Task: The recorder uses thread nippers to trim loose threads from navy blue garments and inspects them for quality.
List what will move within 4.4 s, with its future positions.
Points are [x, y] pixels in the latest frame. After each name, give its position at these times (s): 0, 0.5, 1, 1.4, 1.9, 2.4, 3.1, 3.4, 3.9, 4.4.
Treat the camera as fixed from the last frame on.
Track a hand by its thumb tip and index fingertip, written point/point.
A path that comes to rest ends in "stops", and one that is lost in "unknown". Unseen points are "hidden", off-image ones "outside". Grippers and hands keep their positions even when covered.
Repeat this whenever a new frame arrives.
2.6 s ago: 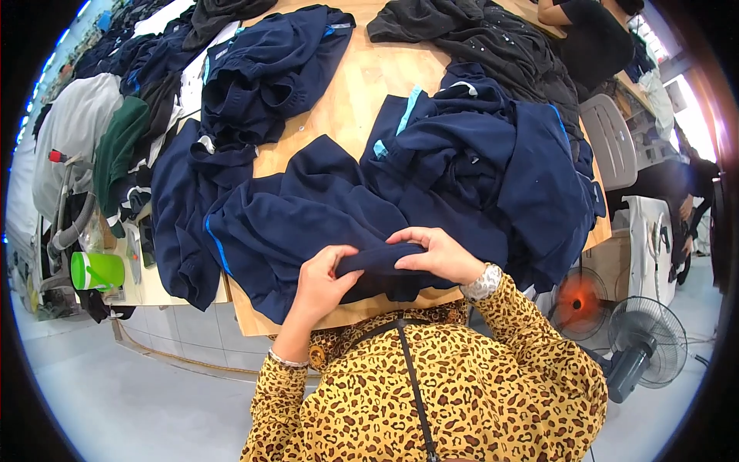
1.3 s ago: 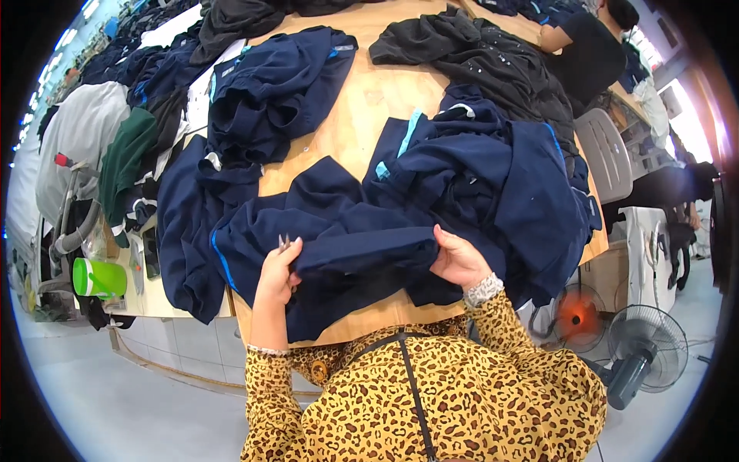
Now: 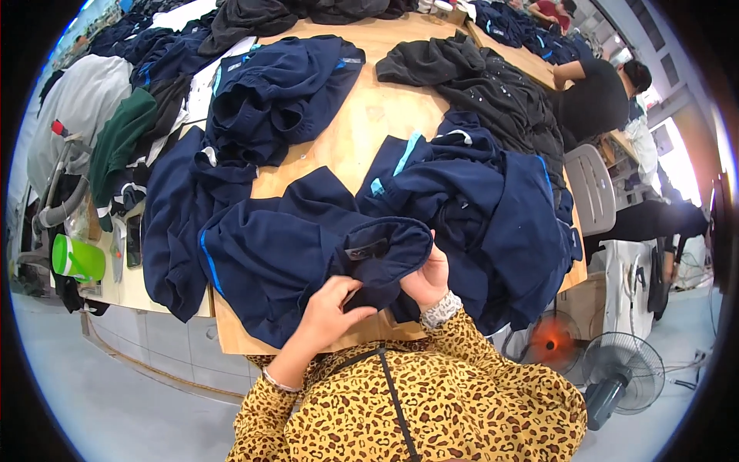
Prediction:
navy shorts with blue stripe: [318, 254] [320, 251] [315, 251] [312, 253] [328, 253] [326, 259] [321, 257] [329, 252] [332, 248] [332, 245]
metal thread nippers: hidden [330, 315] [339, 306] [344, 303] [258, 327] [221, 313] [245, 314] [256, 314] [273, 314] hidden
left hand: [369, 305]/[356, 283] [325, 306]/[327, 303] [334, 300]/[335, 294] [354, 302]/[338, 288] [254, 308]/[265, 297] [225, 305]/[235, 292] [260, 292]/[275, 276] [258, 294]/[270, 275] [267, 293]/[276, 282] [343, 297]/[341, 291]
right hand: [431, 231]/[409, 228] [446, 225]/[431, 218] [433, 230]/[410, 224] [402, 262]/[384, 266] [446, 225]/[426, 224] [447, 234]/[434, 237] [393, 289]/[409, 253] [356, 307]/[349, 296] [368, 293]/[365, 284] [360, 299]/[358, 289]

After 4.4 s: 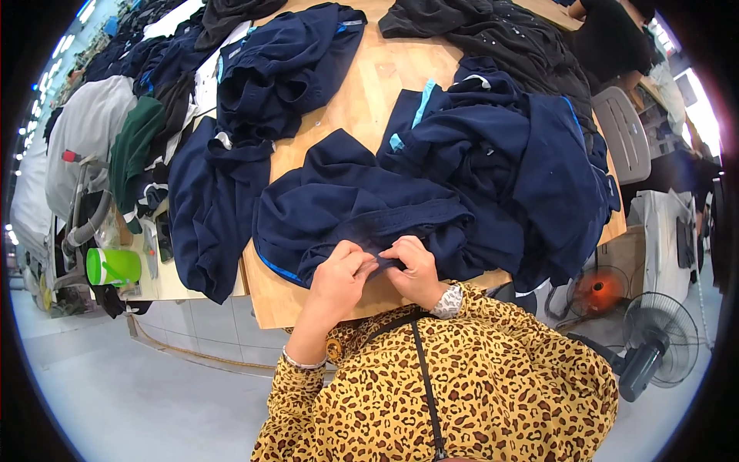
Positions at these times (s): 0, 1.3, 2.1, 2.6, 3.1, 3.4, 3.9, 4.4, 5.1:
navy shorts with blue stripe: [356, 210] [359, 213] [356, 221] [340, 233] [363, 237] [355, 234] [341, 245] [341, 243] [351, 237]
metal thread nippers: hidden hidden hidden [245, 268] [271, 266] [375, 251] hidden hidden hidden
left hand: [371, 263]/[368, 257] [308, 265]/[311, 270] [318, 276]/[316, 271] [261, 257]/[261, 248] [283, 262]/[272, 258] [373, 253]/[364, 243] [213, 266]/[223, 255] [222, 276]/[233, 264] [279, 280]/[269, 272]
right hand: [391, 263]/[387, 254] [388, 268]/[391, 262] [395, 273]/[387, 266] [370, 240]/[359, 234] [441, 211]/[427, 209] [435, 223]/[423, 221] [428, 231]/[427, 233] [325, 254]/[322, 252] [363, 261]/[357, 262]

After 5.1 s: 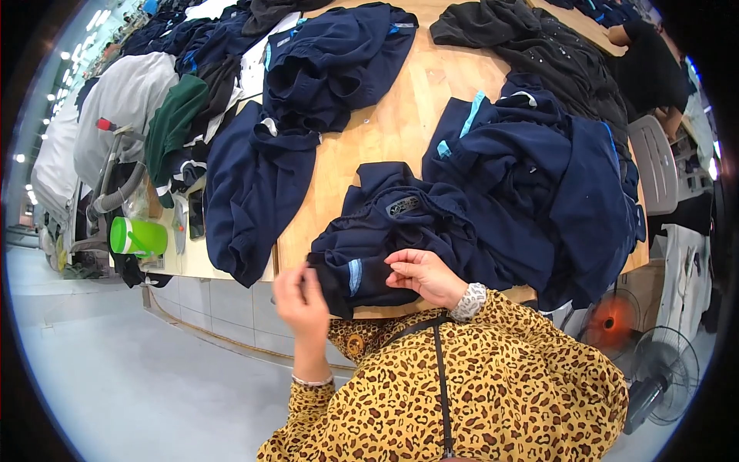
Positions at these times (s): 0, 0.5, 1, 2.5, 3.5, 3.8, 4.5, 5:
metal thread nippers: hidden hidden [283, 300] hidden hidden hidden [382, 263] [381, 265]
left hand: [312, 271]/[303, 262] [336, 308]/[328, 297] [305, 287]/[292, 281] [361, 279]/[362, 264] [381, 259]/[381, 260] [383, 251]/[380, 254] [386, 275]/[373, 257] [386, 278]/[371, 261]
right hand: [395, 262]/[389, 262] [377, 282]/[372, 258] [361, 286]/[366, 288] [400, 285]/[391, 279] [400, 264]/[399, 258] [388, 262]/[384, 254] [397, 245]/[396, 250] [398, 247]/[397, 250]

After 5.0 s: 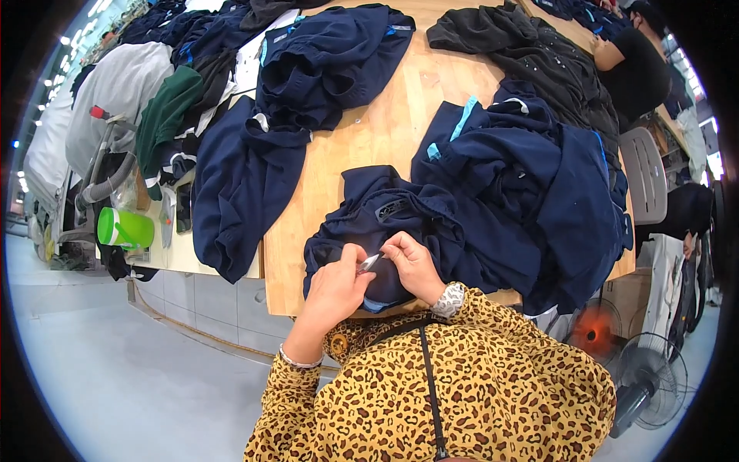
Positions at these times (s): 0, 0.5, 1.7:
left hand: [372, 277]/[358, 259] [370, 275]/[357, 256] [367, 245]/[362, 201]
right hand: [386, 246]/[384, 250] [386, 246]/[385, 249] [417, 235]/[431, 204]

